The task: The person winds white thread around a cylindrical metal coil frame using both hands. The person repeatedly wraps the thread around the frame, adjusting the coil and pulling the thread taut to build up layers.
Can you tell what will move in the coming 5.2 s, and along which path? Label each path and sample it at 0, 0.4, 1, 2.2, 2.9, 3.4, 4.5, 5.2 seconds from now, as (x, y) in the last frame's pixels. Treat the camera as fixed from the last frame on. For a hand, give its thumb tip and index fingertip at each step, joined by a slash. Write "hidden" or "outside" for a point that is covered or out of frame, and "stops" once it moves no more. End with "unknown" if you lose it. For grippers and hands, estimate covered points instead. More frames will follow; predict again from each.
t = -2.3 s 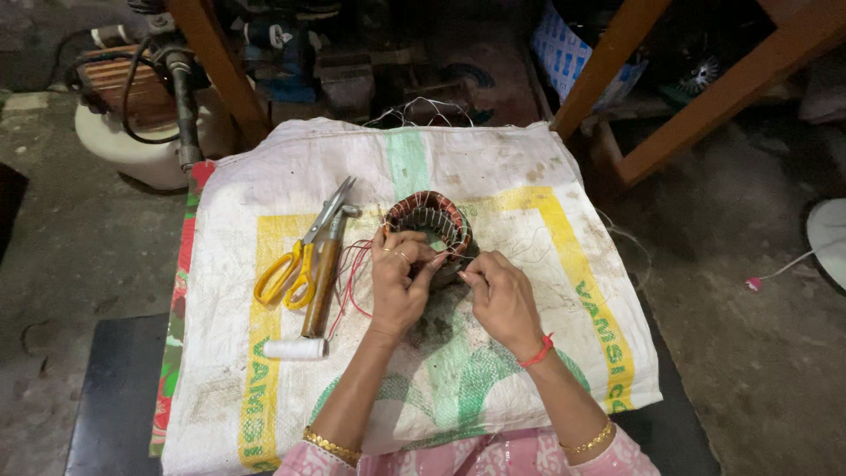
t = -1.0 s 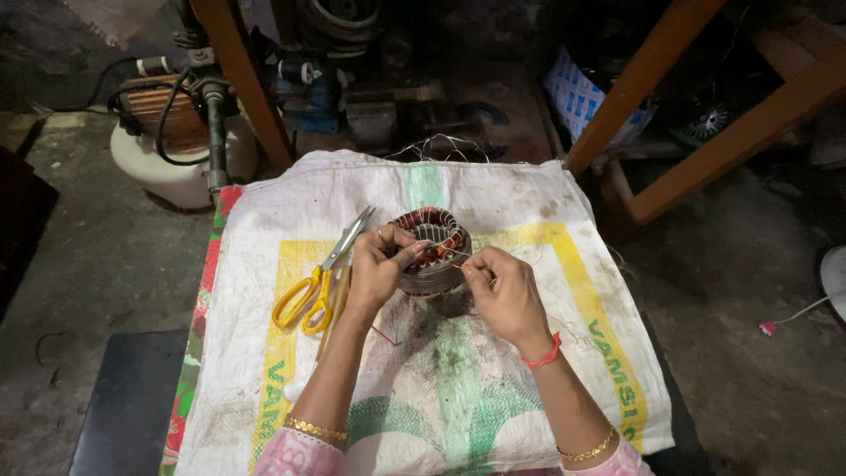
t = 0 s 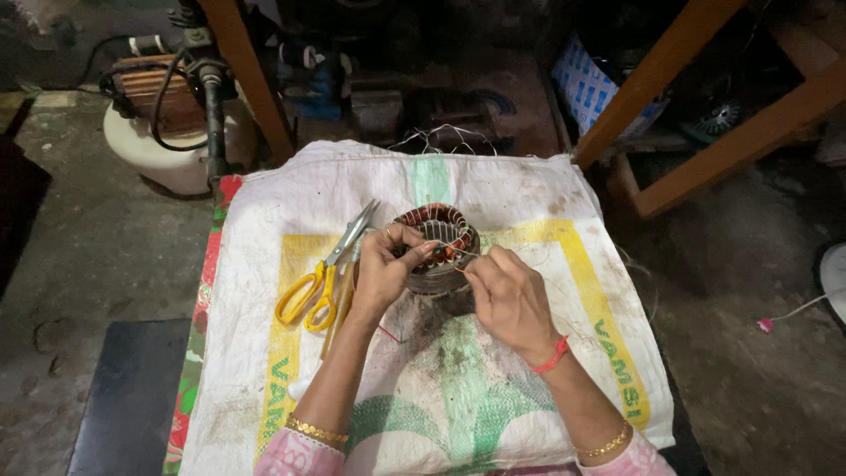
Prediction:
cylindrical metal coil frame with copper windings: (436, 247) (441, 256) (443, 259) (437, 257) (435, 258) (432, 261) (445, 268) (443, 270)
white thread: (459, 260) (462, 276) (452, 293) hidden (468, 328) (465, 315) (487, 306) (474, 294)
thin copper wire needle: (459, 268) hidden hidden hidden hidden hidden hidden (480, 253)
left hand: (431, 248)/(423, 252) (442, 275)/(431, 277) (436, 293)/(439, 290) (447, 294)/(439, 289) (448, 294)/(440, 293) stops
right hand: (469, 275)/(472, 273) (469, 292)/(471, 293) (454, 309)/(463, 302) (453, 311)/(448, 287) (452, 273)/(442, 267) (444, 255)/(442, 253) (472, 191)/(479, 192) (488, 249)/(494, 249)

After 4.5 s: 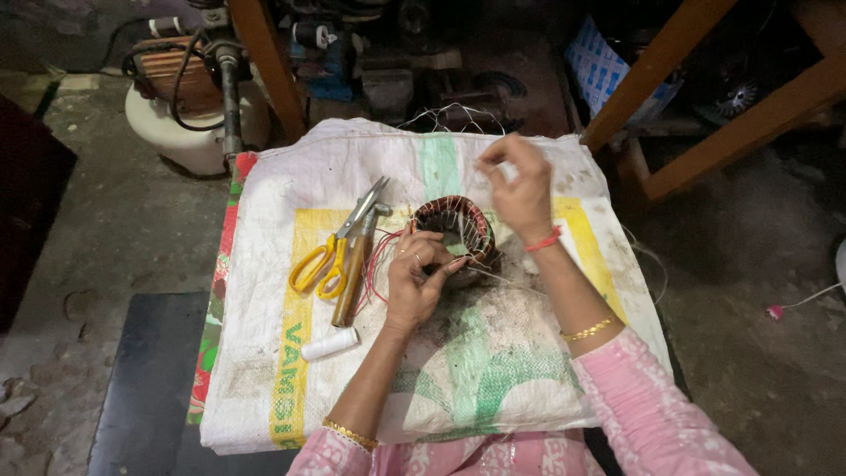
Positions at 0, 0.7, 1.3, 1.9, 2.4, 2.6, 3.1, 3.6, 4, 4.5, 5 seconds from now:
white thread: (494, 275) (481, 263) (481, 263) (464, 295) (466, 293) (477, 281) (520, 295) (486, 275) (488, 277) (497, 288) (483, 282)
thin copper wire needle: hidden (487, 221) (491, 220) (464, 265) hidden hidden hidden hidden (484, 368) stops
right hand: (481, 163)/(488, 164) (496, 219)/(502, 220) (503, 216)/(512, 215) (469, 274)/(478, 259) (488, 335)/(471, 301) (475, 321)/(475, 298) (672, 347)/(631, 315) (546, 276)/(539, 278) (531, 322)/(515, 297) (527, 315)/(534, 313) (536, 300)/(552, 276)

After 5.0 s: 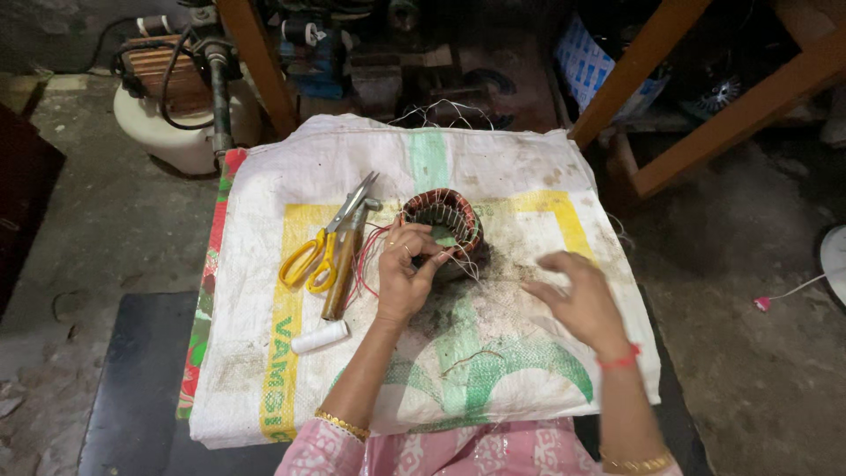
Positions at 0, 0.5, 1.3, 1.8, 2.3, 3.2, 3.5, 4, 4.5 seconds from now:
white thread: (472, 270) (476, 279) (467, 262) (461, 244) (461, 247) (465, 263) (470, 266) (469, 231) (466, 273)
left hand: (447, 255)/(436, 255) (448, 256)/(438, 254) (445, 254)/(436, 254) (445, 256)/(434, 255) (455, 270)/(448, 243) stops
right hand: (525, 287)/(540, 264) (507, 325)/(509, 325) (459, 282)/(473, 285) (483, 214)/(469, 232) (490, 228)/(479, 242) (486, 271)/(472, 278) (493, 272)/(478, 279) (471, 172)/(460, 187) (455, 326)/(447, 320)

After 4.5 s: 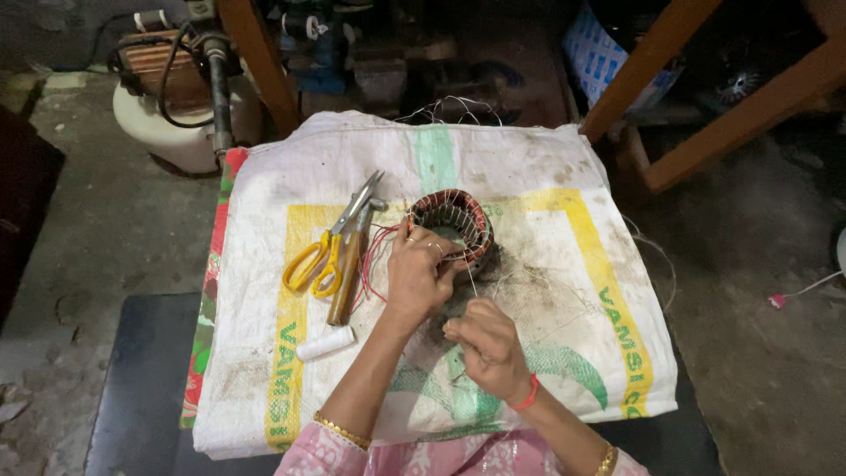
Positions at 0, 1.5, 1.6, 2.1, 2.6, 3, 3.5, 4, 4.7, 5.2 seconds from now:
white thread: (472, 280) (506, 220) (487, 251) stops
thin copper wire needle: (480, 364) (480, 364) (480, 364) (480, 364) (481, 378) hidden hidden hidden hidden (495, 289)
right hand: (462, 335)/(454, 329) (546, 167)/(556, 170) (553, 186)/(572, 165) (496, 366)/(490, 343) (491, 367)/(501, 361) (516, 312)/(518, 316) (505, 310)/(492, 306) (488, 290)/(475, 274) (470, 336)/(481, 336) (511, 293)/(516, 298)

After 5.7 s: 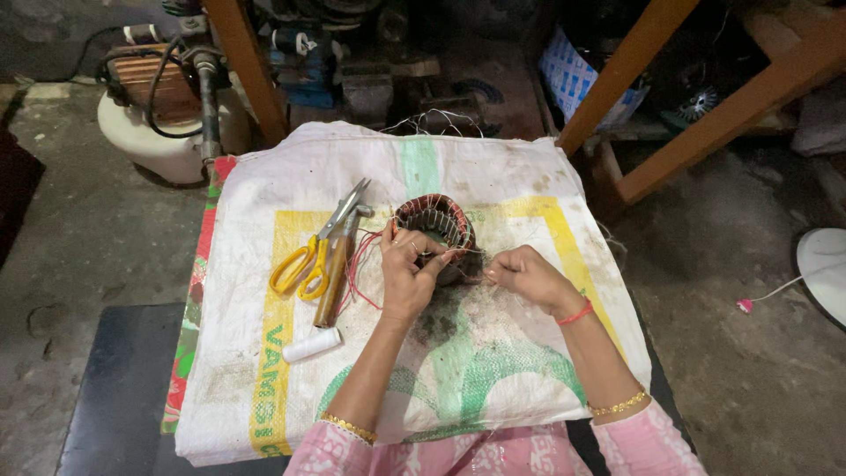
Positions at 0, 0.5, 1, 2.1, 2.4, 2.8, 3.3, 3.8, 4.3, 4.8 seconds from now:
white thread: (472, 251) (470, 251) (468, 252) (475, 275) (479, 275) (478, 275) (480, 274) (473, 267) (478, 266) (474, 261)
right hand: (488, 271)/(491, 284) (480, 263)/(492, 277) (469, 259)/(474, 264) (441, 232)/(432, 220) (445, 241)/(439, 241) (442, 236)/(441, 236) (443, 247)/(432, 239) (444, 211)/(442, 206) (428, 220)/(422, 215) (428, 215)/(425, 208)

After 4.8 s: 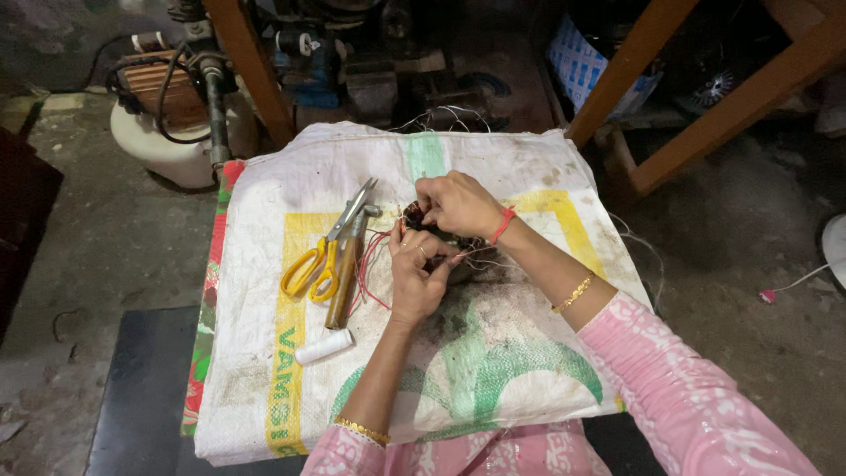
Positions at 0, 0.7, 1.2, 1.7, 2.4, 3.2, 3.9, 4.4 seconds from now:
white thread: (482, 260) (484, 258) (481, 251) (483, 257) (472, 279) (480, 279) (494, 270) (489, 274)
thin copper wire needle: hidden hidden (495, 222) (489, 225) (475, 253) hidden hidden (520, 366)
right hand: (435, 215)/(431, 208) (531, 137)/(535, 140) (506, 209)/(516, 212) (497, 211)/(510, 215) (486, 249)/(492, 247) (473, 311)/(482, 285) (469, 322)/(478, 313) (515, 325)/(531, 323)

